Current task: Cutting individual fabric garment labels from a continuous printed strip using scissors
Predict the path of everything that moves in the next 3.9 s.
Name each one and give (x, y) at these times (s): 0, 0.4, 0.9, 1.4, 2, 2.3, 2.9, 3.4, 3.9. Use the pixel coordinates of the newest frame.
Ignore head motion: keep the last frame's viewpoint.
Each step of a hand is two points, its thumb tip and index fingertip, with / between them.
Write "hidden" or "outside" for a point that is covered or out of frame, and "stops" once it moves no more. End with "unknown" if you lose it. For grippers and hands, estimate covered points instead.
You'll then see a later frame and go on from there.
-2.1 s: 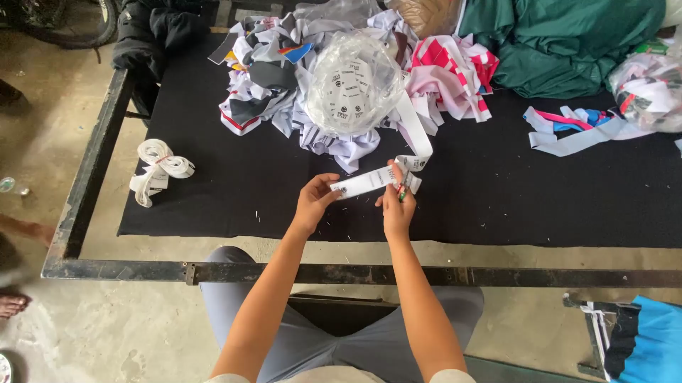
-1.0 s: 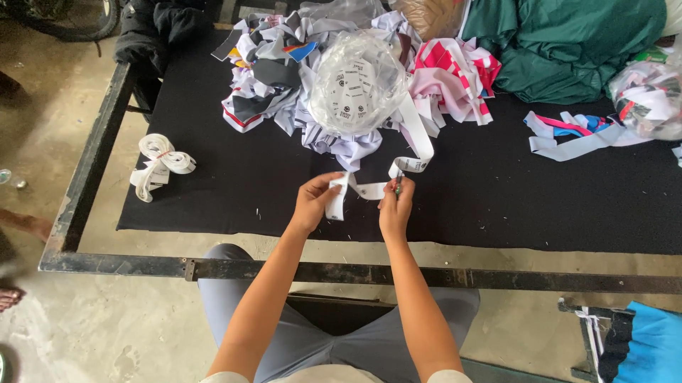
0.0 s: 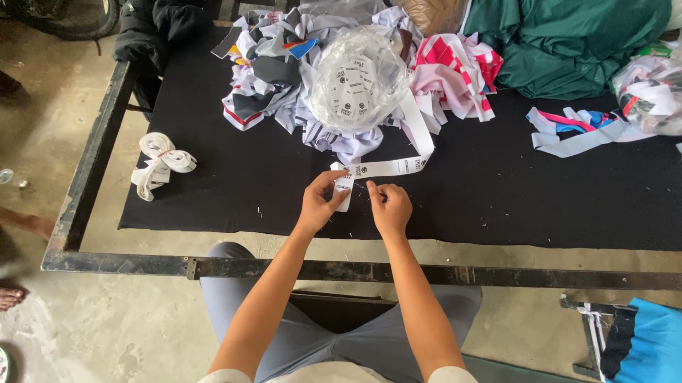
left hand: (348, 191)/(346, 174) (354, 201)/(355, 180) stops

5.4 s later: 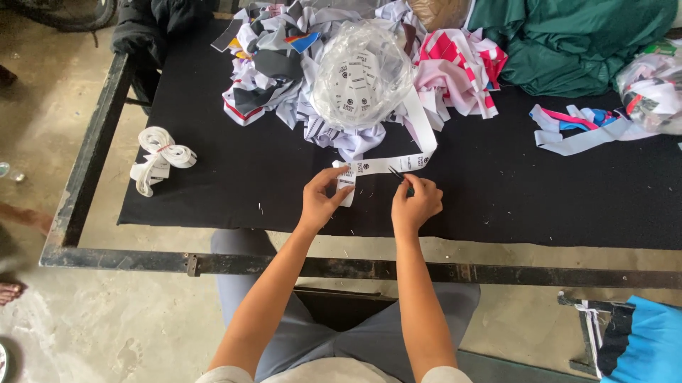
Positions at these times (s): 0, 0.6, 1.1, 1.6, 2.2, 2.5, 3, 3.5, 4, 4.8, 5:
red and green thread snips: (402, 179) (414, 202) stops
left hand: (351, 188)/(346, 168) (345, 179)/(344, 163) (370, 202)/(364, 189) (352, 180)/(343, 166) (355, 186)/(340, 158) (360, 192)/(352, 195) (365, 202)/(352, 205) (358, 195)/(346, 203) (352, 189)/(344, 198) (366, 199)/(356, 197) (365, 198)/(347, 204)
right hand: (408, 180)/(406, 178) (346, 193)/(352, 190) (365, 182)/(367, 182) (361, 186)/(368, 163) (368, 188)/(362, 172) (381, 183)/(376, 169) (375, 182)/(383, 174) (377, 184)/(380, 181) (377, 191)/(372, 178) (376, 182)/(377, 178) (378, 172)/(380, 171)

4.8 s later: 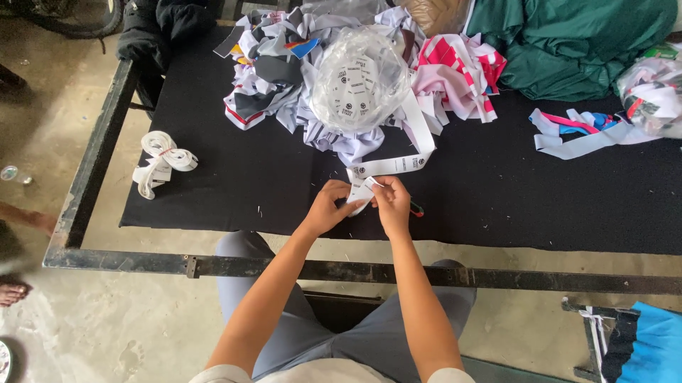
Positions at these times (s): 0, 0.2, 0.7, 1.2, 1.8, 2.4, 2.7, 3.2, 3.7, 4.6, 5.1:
long white printed label strip: (395, 166) (394, 165) (384, 165) (375, 165) (380, 166) (397, 168) stops
red and green thread snips: (416, 210) (416, 210) (416, 210) (416, 210) (403, 202) (392, 196) (388, 196) (383, 197) (379, 185) (365, 187) (364, 193)
single white garment label: (363, 194) (362, 194) (360, 99) (348, 90) (354, 86) hidden hidden hidden hidden hidden hidden
left hand: (364, 203)/(354, 201) (364, 202)/(345, 209) (357, 197)/(345, 202) (359, 195)/(344, 204) (352, 190)/(347, 183) (345, 190)/(342, 183) (347, 191)/(344, 183) (345, 190)/(344, 183) (354, 188)/(349, 171) (339, 181)/(334, 159) (345, 188)/(334, 163)
right hand: (374, 187)/(375, 183) (376, 176)/(378, 176) (368, 72)/(369, 69) (364, 75)/(366, 63) (385, 162)/(387, 153) (394, 195)/(390, 189) (391, 194)/(388, 191) (373, 199)/(381, 191) (366, 182)/(377, 176) (354, 188)/(346, 174) (350, 191)/(345, 174)

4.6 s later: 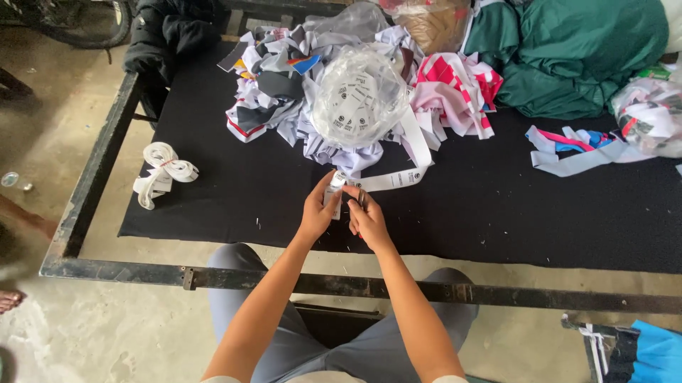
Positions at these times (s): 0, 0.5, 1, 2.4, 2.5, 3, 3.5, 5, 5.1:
long white printed label strip: (395, 180) (394, 180) (393, 180) (370, 181) (366, 179) (362, 177) (375, 184) (387, 162) (387, 163)
red and green thread snips: (362, 199) (361, 205) (373, 203) (388, 206) (380, 208) (369, 210) (397, 210) (436, 142) (420, 155)
left hand: (337, 193)/(332, 171) (343, 200)/(333, 175) (344, 198)/(341, 183) (332, 192)/(331, 184) (343, 202)/(340, 186) (349, 202)/(346, 203) (353, 218)/(347, 226) (337, 203)/(334, 212) (336, 202)/(334, 211)
right hand: (352, 200)/(344, 186) (348, 203)/(343, 187) (361, 197)/(360, 179) (369, 197)/(371, 191) (358, 203)/(361, 197) (352, 213)/(353, 208) (397, 193)/(390, 177) (426, 133)/(439, 116) (409, 153)/(438, 131)

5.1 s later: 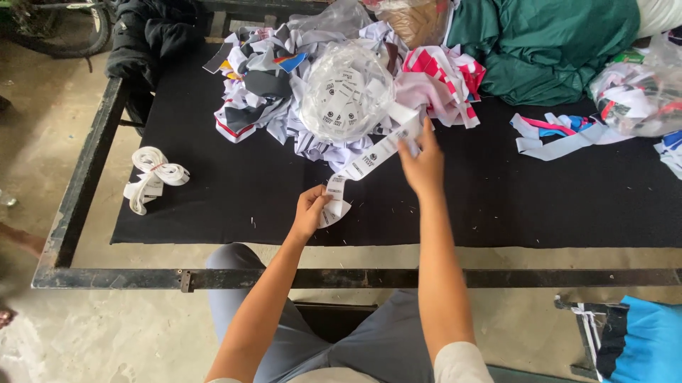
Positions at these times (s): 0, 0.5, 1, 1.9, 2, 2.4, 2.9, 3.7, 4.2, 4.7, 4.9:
long white printed label strip: (377, 155) (344, 167) (369, 185) (359, 168) (358, 168) (359, 167) (358, 167) (395, 188) (399, 189) stops
red and green thread snips: (410, 145) (347, 205) hidden hidden hidden (350, 214) (351, 213) (348, 214) (346, 214) (353, 215) (360, 211)
left hand: (330, 196)/(328, 205) (326, 187)/(329, 197) (331, 189)/(332, 190) (336, 189)/(336, 197) (336, 190)/(337, 199) (343, 197)/(338, 207) (341, 195)/(338, 204) (284, 172)/(282, 169) (321, 183)/(316, 169) (338, 204)/(332, 168) (341, 209)/(331, 168)
right hand: (398, 144)/(425, 121) (331, 217)/(341, 183) (377, 191)/(379, 180) (363, 197)/(380, 169) (349, 210)/(348, 182) (344, 212)/(341, 185) (346, 210)/(343, 181) (435, 188)/(461, 181) (344, 210)/(343, 184) (344, 209)/(338, 189) (349, 205)/(344, 186)

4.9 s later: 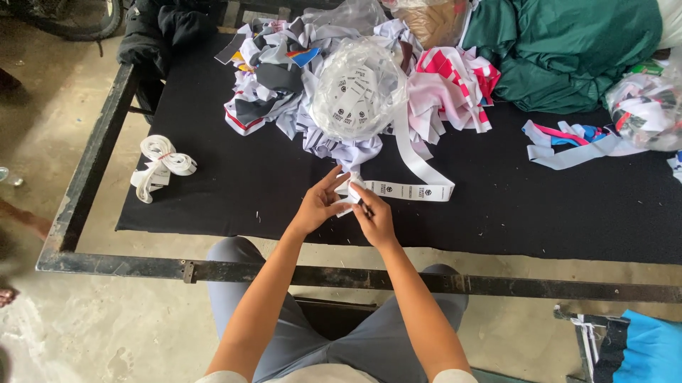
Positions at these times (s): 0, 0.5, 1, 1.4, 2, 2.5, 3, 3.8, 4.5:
long white printed label strip: (409, 191) (400, 173) (402, 183) (409, 185) (414, 187) (415, 188) (416, 189) (412, 188) (409, 187)
red and green thread snips: (367, 211) (400, 208) (368, 215) (342, 220) (371, 207) (374, 206) (374, 208) (367, 207) (364, 204)
left hand: (347, 208)/(340, 165) (324, 181)/(320, 167) (294, 170)/(286, 160) (327, 181)/(319, 181) (345, 196)/(338, 187) (348, 200)/(344, 187) (348, 205)/(345, 181) (346, 202)/(347, 180) (344, 202)/(346, 188)
right hand: (355, 204)/(352, 185) (405, 189)/(425, 169) (425, 189)/(439, 183) (344, 214)/(330, 194) (362, 200)/(363, 176) (367, 198)/(365, 178) (365, 199)/(363, 179) (356, 204)/(355, 185) (351, 205)/(350, 186)

